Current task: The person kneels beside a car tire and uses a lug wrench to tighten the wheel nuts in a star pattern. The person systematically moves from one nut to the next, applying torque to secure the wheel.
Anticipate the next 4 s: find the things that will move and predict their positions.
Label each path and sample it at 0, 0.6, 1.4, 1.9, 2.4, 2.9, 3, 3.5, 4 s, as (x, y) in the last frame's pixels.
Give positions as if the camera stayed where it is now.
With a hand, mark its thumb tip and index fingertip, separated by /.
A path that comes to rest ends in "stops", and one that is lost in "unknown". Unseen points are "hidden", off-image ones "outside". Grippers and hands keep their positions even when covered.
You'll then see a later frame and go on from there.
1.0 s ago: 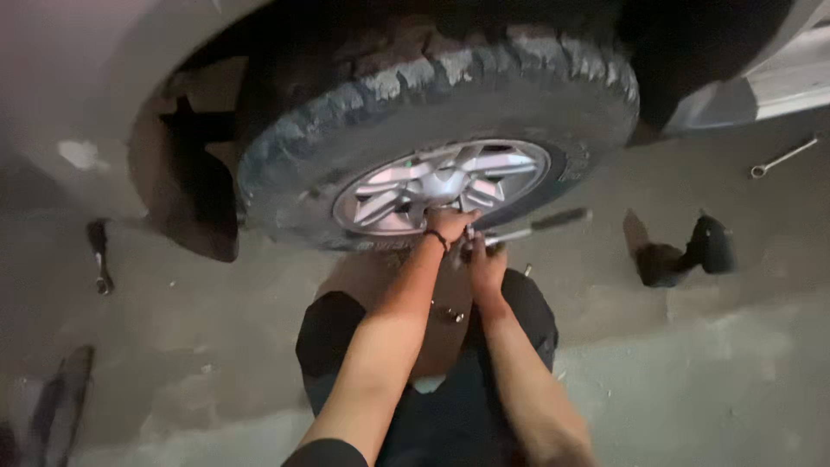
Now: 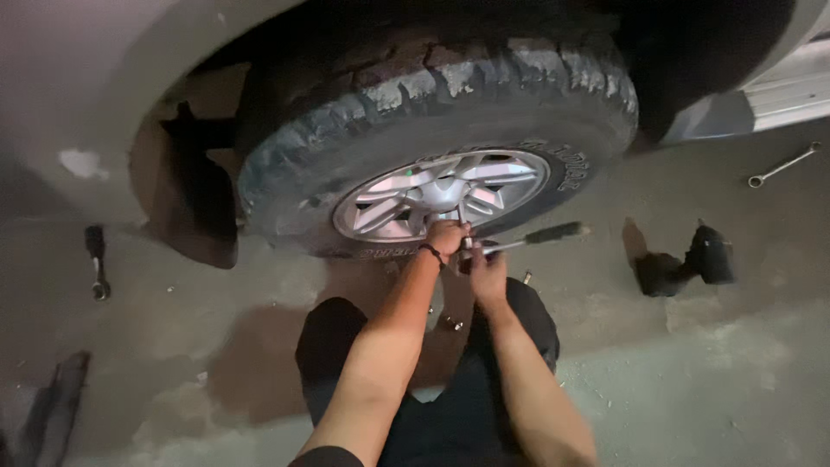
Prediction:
ratchet wrench with black grip and socket extension: (516, 243) (488, 238) (484, 247) (516, 237) (493, 249) (491, 240) (515, 239) (494, 241) (496, 248)
right hand: (475, 243)/(474, 248) (468, 242)/(480, 245) (472, 242)/(482, 243) (481, 236)/(484, 245) (488, 234)/(477, 240) (467, 243)/(475, 245) (476, 240)/(480, 241) (477, 236)/(484, 240) (490, 237)/(474, 243)

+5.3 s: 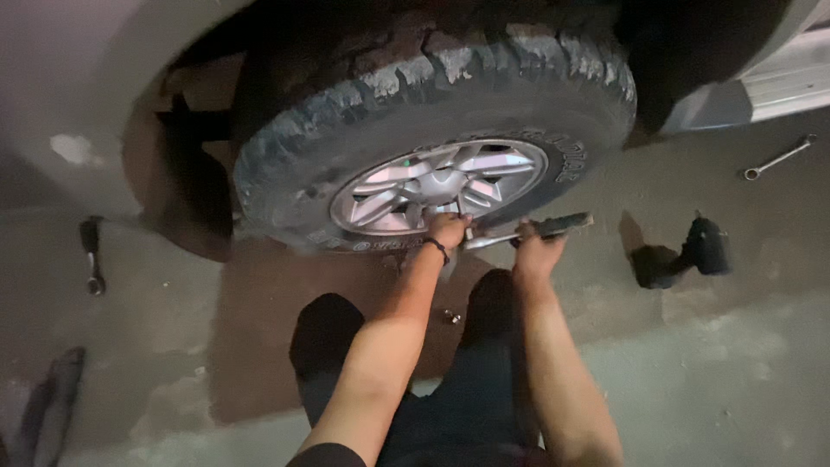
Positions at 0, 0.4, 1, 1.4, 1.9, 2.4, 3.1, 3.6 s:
ratchet wrench with black grip and socket extension: (516, 235) (513, 234) (508, 240) (446, 236) (518, 254) (531, 266) (535, 268) (616, 281)
chrome lug nut: hidden hidden hidden hidden hidden (465, 216) (434, 222) (435, 320)
left hand: (476, 217)/(469, 222) (471, 215)/(470, 223) (476, 207)/(475, 215) (477, 211)/(477, 225) (473, 222)/(471, 227) (473, 213)/(472, 207) (449, 229)/(442, 223) (433, 310)/(431, 314)
right hand: (524, 222)/(533, 218) (524, 225)/(536, 222) (528, 236)/(526, 242) (445, 240)/(455, 230) (491, 250)/(489, 252) (498, 256)/(500, 260) (498, 260)/(499, 265) (593, 269)/(595, 264)

